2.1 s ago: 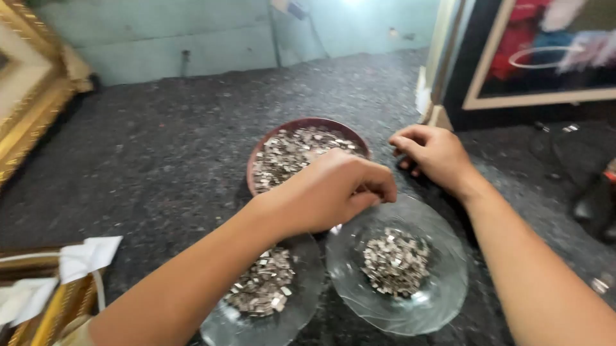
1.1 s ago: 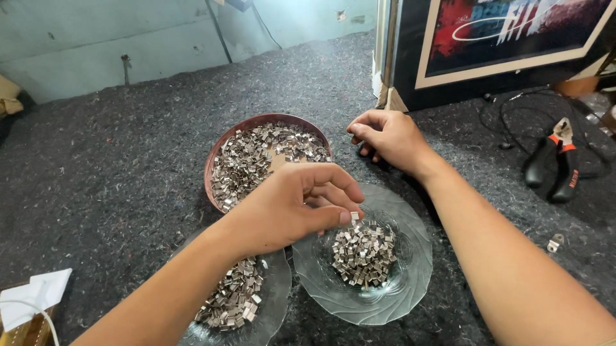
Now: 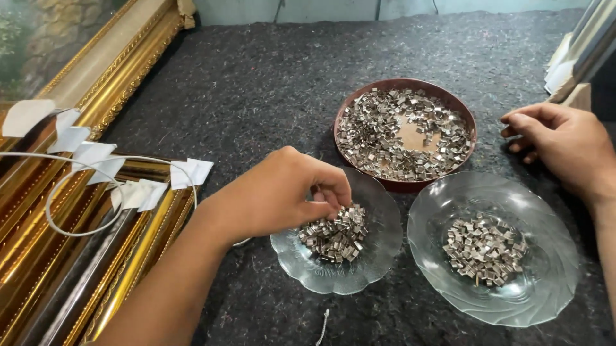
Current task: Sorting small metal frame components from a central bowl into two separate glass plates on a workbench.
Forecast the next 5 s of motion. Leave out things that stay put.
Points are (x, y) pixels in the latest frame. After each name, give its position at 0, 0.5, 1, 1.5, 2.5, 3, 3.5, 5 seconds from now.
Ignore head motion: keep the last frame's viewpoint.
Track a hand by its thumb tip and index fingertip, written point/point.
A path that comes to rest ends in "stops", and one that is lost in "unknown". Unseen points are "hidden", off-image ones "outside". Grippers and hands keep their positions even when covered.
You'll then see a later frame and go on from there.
small silver metal clips: hidden hidden hidden hidden (416, 112) (409, 136) (365, 153) hidden
left hand: (332, 214)/(344, 212) (516, 194)/(528, 198) (430, 115)/(435, 117) (418, 133)/(415, 130) (410, 110)/(417, 110) (404, 139)/(407, 133) (358, 150)/(374, 156) (417, 87)/(414, 82)

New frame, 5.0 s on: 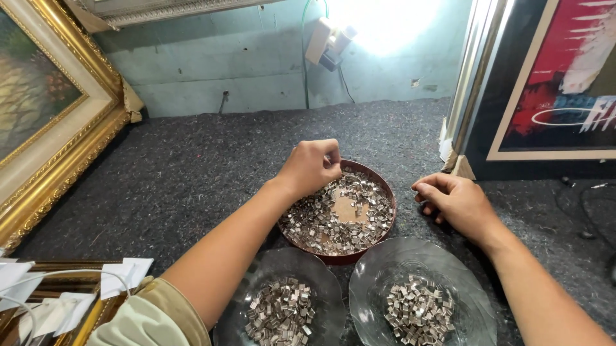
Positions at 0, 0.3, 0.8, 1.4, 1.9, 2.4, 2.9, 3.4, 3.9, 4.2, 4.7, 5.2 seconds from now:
small silver metal clips: hidden (357, 177) (351, 177) (280, 276) hidden hidden hidden hidden hidden hidden hidden hidden
small silver metal clips: hidden hidden hidden hidden hidden hidden hidden (350, 194) (340, 191) (324, 244) (417, 284) hidden
left hand: (339, 168)/(336, 164) (347, 178)/(352, 180) (350, 178)/(347, 175) (274, 284)/(297, 266) (342, 191)/(345, 188) (340, 174)/(338, 174) (336, 189)/(339, 187) (346, 192)/(352, 191) (338, 191)/(338, 197) (320, 246)/(328, 247) (406, 287)/(433, 286) (317, 282)/(324, 282)

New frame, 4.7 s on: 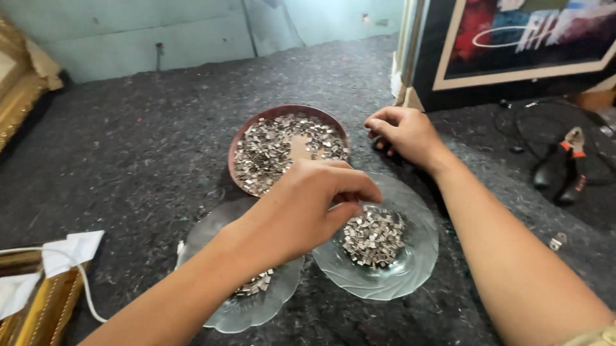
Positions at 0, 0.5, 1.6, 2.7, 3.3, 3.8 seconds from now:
left hand: (354, 208)/(378, 204) (271, 218)/(277, 218) (257, 271)/(255, 272) (296, 110)/(302, 108) (299, 133)/(301, 128) (303, 150)/(304, 149)

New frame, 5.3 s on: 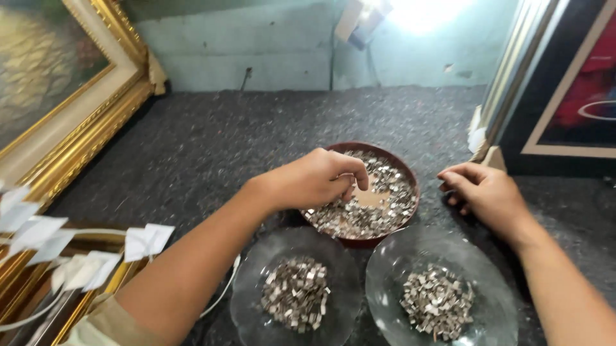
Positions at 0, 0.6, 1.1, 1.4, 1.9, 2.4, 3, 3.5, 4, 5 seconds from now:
small silver metal clips: hidden hidden hidden hidden hidden (369, 195) (346, 215) (289, 262) hidden hidden
left hand: (346, 178)/(362, 194) (357, 173)/(360, 174) (353, 182)/(357, 185) (374, 183)/(374, 187) (365, 196)/(367, 198) (371, 194)/(365, 188) (346, 214)/(341, 220) (283, 254)/(302, 255) (266, 257)/(302, 237) (298, 173)/(305, 166)
right hand: (446, 177)/(439, 181) (447, 175)/(438, 180) (448, 175)/(438, 182) (446, 175)/(438, 181) (446, 175)/(438, 181) (447, 175)/(438, 181) (445, 177)/(437, 180) (442, 177)/(437, 181) (441, 177)/(437, 181) (327, 185)/(313, 178)

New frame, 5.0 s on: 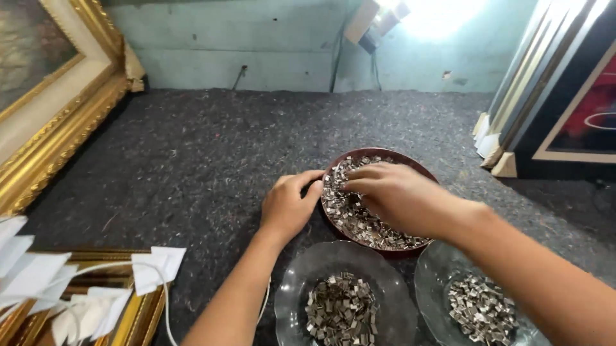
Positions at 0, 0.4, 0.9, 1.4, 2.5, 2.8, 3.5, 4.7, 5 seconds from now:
small silver metal clips: hidden hidden hidden hidden (344, 196) (345, 191) (522, 267) hidden hidden
right hand: (365, 200)/(348, 192) (434, 197)/(395, 201) (352, 208)/(355, 205) (372, 197)/(371, 192) (346, 196)/(343, 193) (345, 191)/(345, 192) (521, 267)/(484, 261) (375, 185)/(373, 179) (380, 203)/(381, 200)

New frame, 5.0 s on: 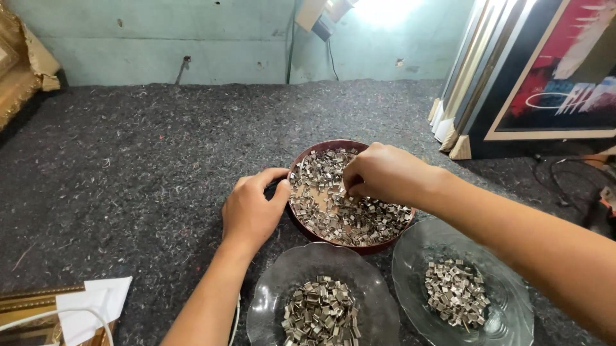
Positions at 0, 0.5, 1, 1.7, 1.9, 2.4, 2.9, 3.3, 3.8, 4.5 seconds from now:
small silver metal clips: (348, 195) (346, 198) (449, 226) hidden hidden hidden hidden hidden hidden hidden
right hand: (350, 196)/(350, 193) (351, 201)/(350, 200) (453, 224)/(438, 229) (359, 210)/(351, 213) (361, 180)/(354, 185) (345, 196)/(347, 195) (340, 194)/(342, 192) (343, 190)/(341, 189) (341, 182)/(343, 188) (334, 202)/(337, 201)

